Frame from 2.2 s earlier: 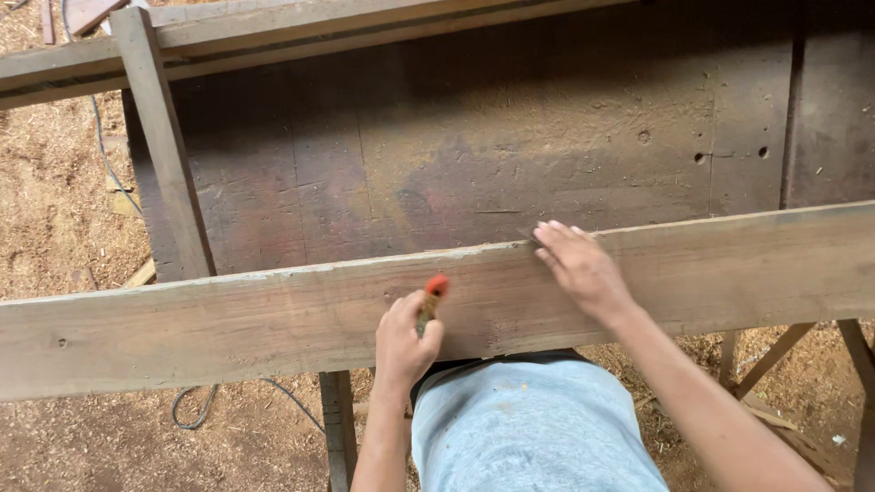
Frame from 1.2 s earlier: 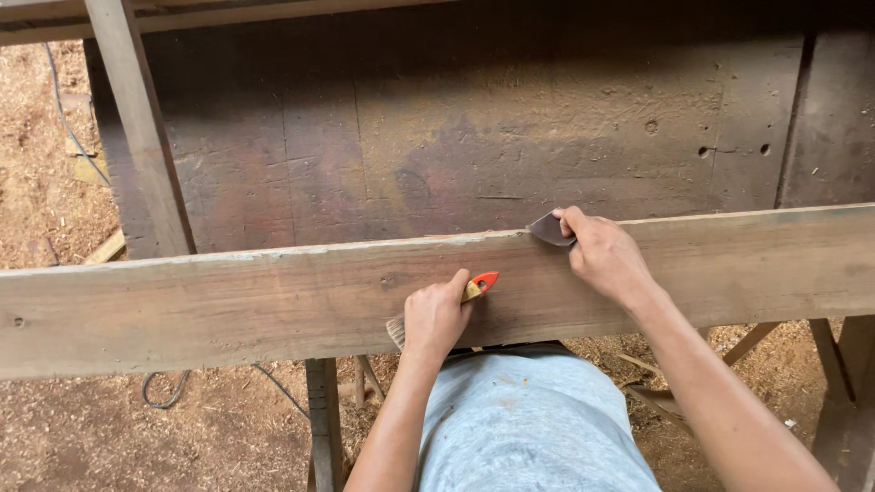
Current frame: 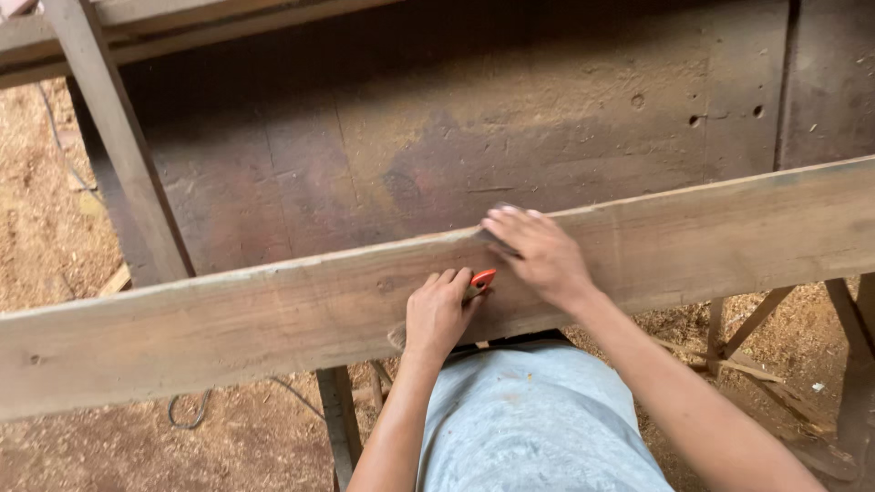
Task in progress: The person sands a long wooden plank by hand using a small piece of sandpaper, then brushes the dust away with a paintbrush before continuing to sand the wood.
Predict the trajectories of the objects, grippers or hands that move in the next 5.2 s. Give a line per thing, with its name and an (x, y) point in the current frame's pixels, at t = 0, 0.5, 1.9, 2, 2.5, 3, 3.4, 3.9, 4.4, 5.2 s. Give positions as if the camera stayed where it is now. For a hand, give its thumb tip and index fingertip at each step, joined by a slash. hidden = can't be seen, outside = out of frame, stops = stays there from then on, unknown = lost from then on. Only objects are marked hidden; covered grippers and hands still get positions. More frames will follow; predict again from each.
paintbrush with red-tipped handle: (473, 287) (464, 293) (452, 284) (451, 282) (454, 284) (462, 286) (486, 274) (495, 274) (489, 272) (488, 277)
small dark sandpaper piece: (498, 232) (534, 225) (537, 219) (538, 217) (532, 220) (520, 241) (534, 220) (622, 197) (558, 216) (575, 217)
left hand: (479, 297)/(468, 281) (473, 297)/(455, 293) (467, 280)/(450, 293) (466, 281)/(449, 295) (465, 285)/(449, 285) (486, 289)/(455, 296) (505, 272)/(481, 273) (518, 278)/(489, 283) (514, 266)/(485, 284) (515, 272)/(483, 289)
right hand: (498, 250)/(492, 222) (517, 235)/(512, 208) (548, 243)/(544, 201) (546, 244)/(545, 193) (508, 228)/(505, 204) (540, 243)/(519, 217) (545, 244)/(522, 224) (584, 223)/(586, 200) (571, 235)/(558, 210) (569, 233)/(564, 209)

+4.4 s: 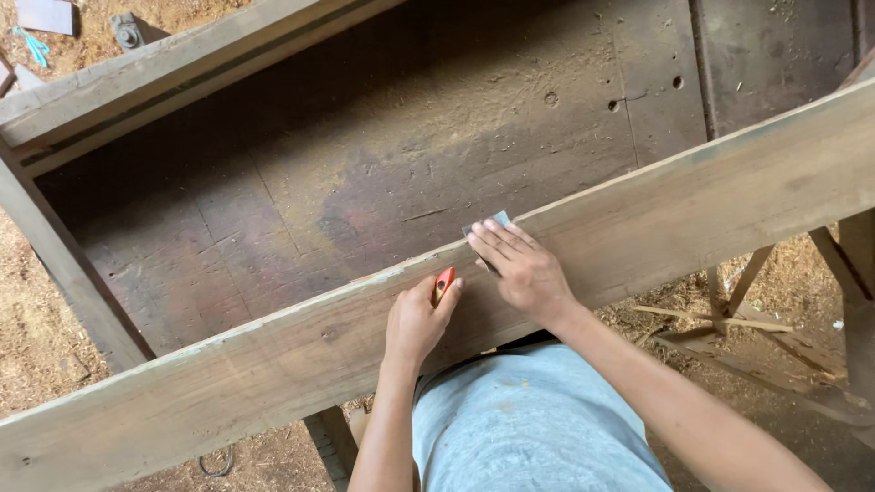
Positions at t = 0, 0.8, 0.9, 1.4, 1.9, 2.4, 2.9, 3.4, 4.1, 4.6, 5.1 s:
paintbrush with red-tipped handle: (439, 292) (439, 297) (435, 300) (422, 298) (409, 310) (396, 315) (410, 309) (412, 305) (374, 304) (359, 321) (333, 324)
small dark sandpaper piece: (488, 230) (513, 226) (508, 235) (484, 213) (484, 220) (423, 250) (492, 232) (451, 229) (383, 255) (373, 268) (361, 267)
left hand: (461, 283)/(439, 303) (462, 289)/(438, 309) (455, 292)/(433, 312) (440, 297)/(423, 313) (424, 308)/(408, 325) (413, 313)/(396, 325) (430, 303)/(410, 325) (426, 305)/(410, 315) (388, 304)/(378, 319) (368, 310)/(362, 320) (340, 315)/(335, 326)
right hand: (504, 246)/(488, 224) (510, 242)/(502, 219) (506, 241)/(502, 217) (482, 242)/(474, 220) (466, 241)/(466, 223) (469, 266)/(437, 249) (504, 243)/(477, 231) (450, 264)/(442, 237) (407, 276)/(396, 251) (397, 277)/(367, 257) (367, 276)/(334, 259)

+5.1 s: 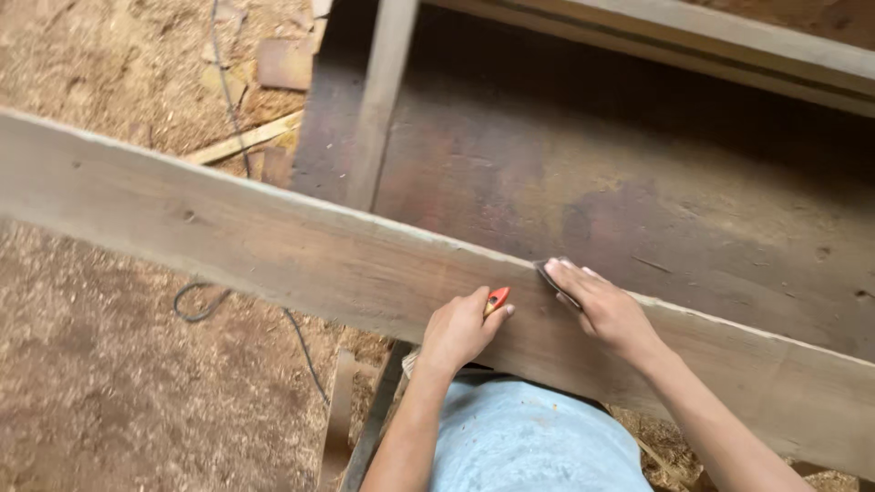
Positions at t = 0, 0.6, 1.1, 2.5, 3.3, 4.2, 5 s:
paintbrush with red-tipped handle: (491, 306) (443, 306) (432, 302) (437, 294) (446, 301) (477, 300) (533, 323)
small dark sandpaper piece: (551, 276) (445, 245) (441, 241) (462, 238) (499, 258) (560, 260) (599, 278)
left hand: (510, 305)/(485, 307) (458, 305)/(437, 309) (446, 302)/(425, 305) (456, 292)/(436, 294) (467, 299)/(446, 310) (498, 302)/(470, 309) (554, 332)/(522, 330)
right hand: (548, 286)/(532, 253) (475, 284)/(438, 247) (464, 265)/(428, 240) (474, 279)/(469, 241) (495, 285)/(500, 255) (546, 292)/(553, 258) (607, 305)/(607, 282)

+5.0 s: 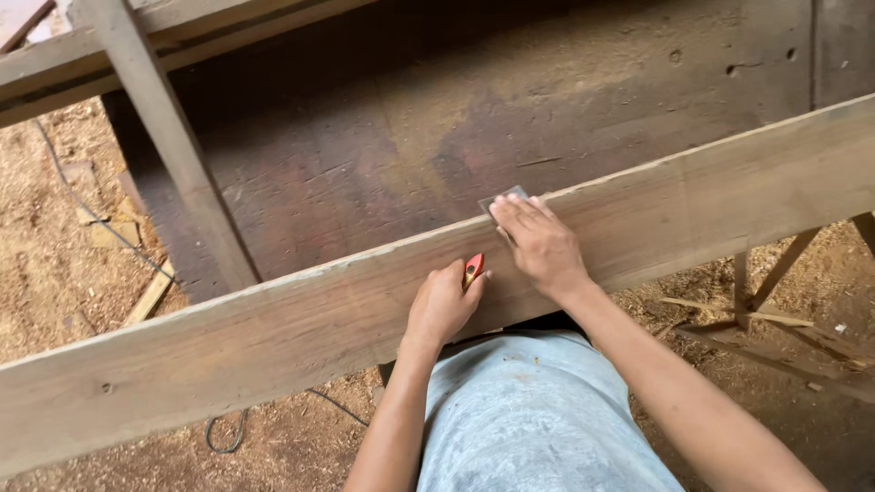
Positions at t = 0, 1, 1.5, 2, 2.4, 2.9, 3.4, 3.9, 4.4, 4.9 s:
paintbrush with red-tipped handle: (469, 276) (501, 268) (506, 263) (501, 259) (503, 258) (501, 246) (513, 250) (506, 253) (511, 247) (501, 249)
small dark sandpaper piece: (503, 204) (518, 217) (588, 187) (556, 197) (585, 190) (552, 193) (565, 200) stops
left hand: (489, 274)/(464, 287) (518, 266)/(495, 278) (526, 263)/(500, 280) (524, 251)/(500, 274) (524, 252)/(499, 274) (524, 237)/(508, 261) (529, 241)/(508, 264) (525, 242)/(504, 254) (525, 242)/(506, 260) (518, 243)/(502, 265)
right hand: (522, 225)/(513, 204) (545, 235)/(524, 213) (602, 210)/(573, 185) (588, 216)/(549, 199) (603, 220)/(567, 196) (586, 217)/(551, 196) (575, 213)/(552, 201) (577, 212)/(546, 196) (582, 204)/(556, 195) (585, 212)/(548, 193)

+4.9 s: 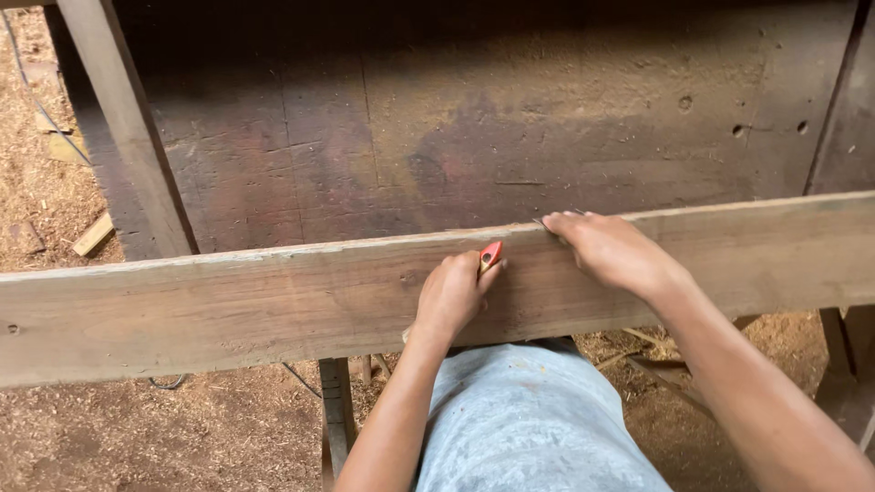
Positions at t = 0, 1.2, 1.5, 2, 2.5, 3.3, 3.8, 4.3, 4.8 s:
paintbrush with red-tipped handle: (485, 264) (500, 258) (500, 256) (504, 256) (498, 254) (494, 254) (486, 259) stops
small dark sandpaper piece: (556, 223) (556, 223) (543, 221) (550, 224) (548, 222) (561, 217) (537, 219) (578, 209) (588, 215)
left hand: (503, 261)/(485, 279) (510, 261)/(488, 264) (512, 257)/(489, 264) (514, 255)/(491, 262) (515, 255)/(493, 265) (511, 255)/(484, 267) (507, 254)/(484, 267) (505, 256)/(483, 275) (504, 262)/(483, 278)
right hand: (579, 236)/(544, 209) (564, 230)/(548, 220) (558, 243)/(540, 232) (554, 229)/(544, 228) (559, 226)/(531, 213) (568, 243)/(541, 216) (568, 244)/(540, 218) (588, 241)/(569, 215) (602, 242)/(576, 211)

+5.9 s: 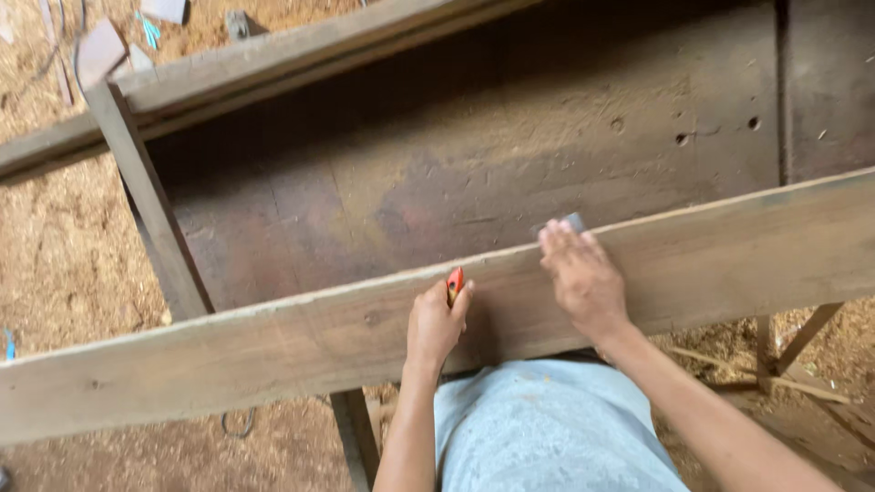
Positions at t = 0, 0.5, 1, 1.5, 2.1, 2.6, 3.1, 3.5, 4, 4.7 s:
paintbrush with red-tipped handle: (453, 292) (415, 298) (393, 299) (402, 295) (409, 291) (413, 290) (410, 291) (405, 293) (418, 291) (371, 312)
small dark sandpaper piece: (565, 227) (489, 236) (476, 237) (503, 233) (515, 229) (546, 225) (503, 237) (522, 236) (559, 218) (448, 245)
left hand: (470, 285)/(457, 308) (431, 292)/(415, 307) (407, 293)/(392, 316) (416, 290)/(399, 309) (428, 281)/(420, 304) (430, 277)/(423, 301) (428, 281)/(420, 306) (424, 281)/(416, 306) (435, 281)/(420, 302) (384, 308)/(372, 325)
right hand: (531, 264)/(526, 234) (480, 267)/(482, 236) (472, 260)/(467, 238) (475, 253)/(479, 223) (513, 252)/(504, 226) (520, 251)/(520, 222) (519, 254)/(510, 233) (546, 250)/(533, 233) (534, 244)/(534, 224) (442, 277)/(444, 251)

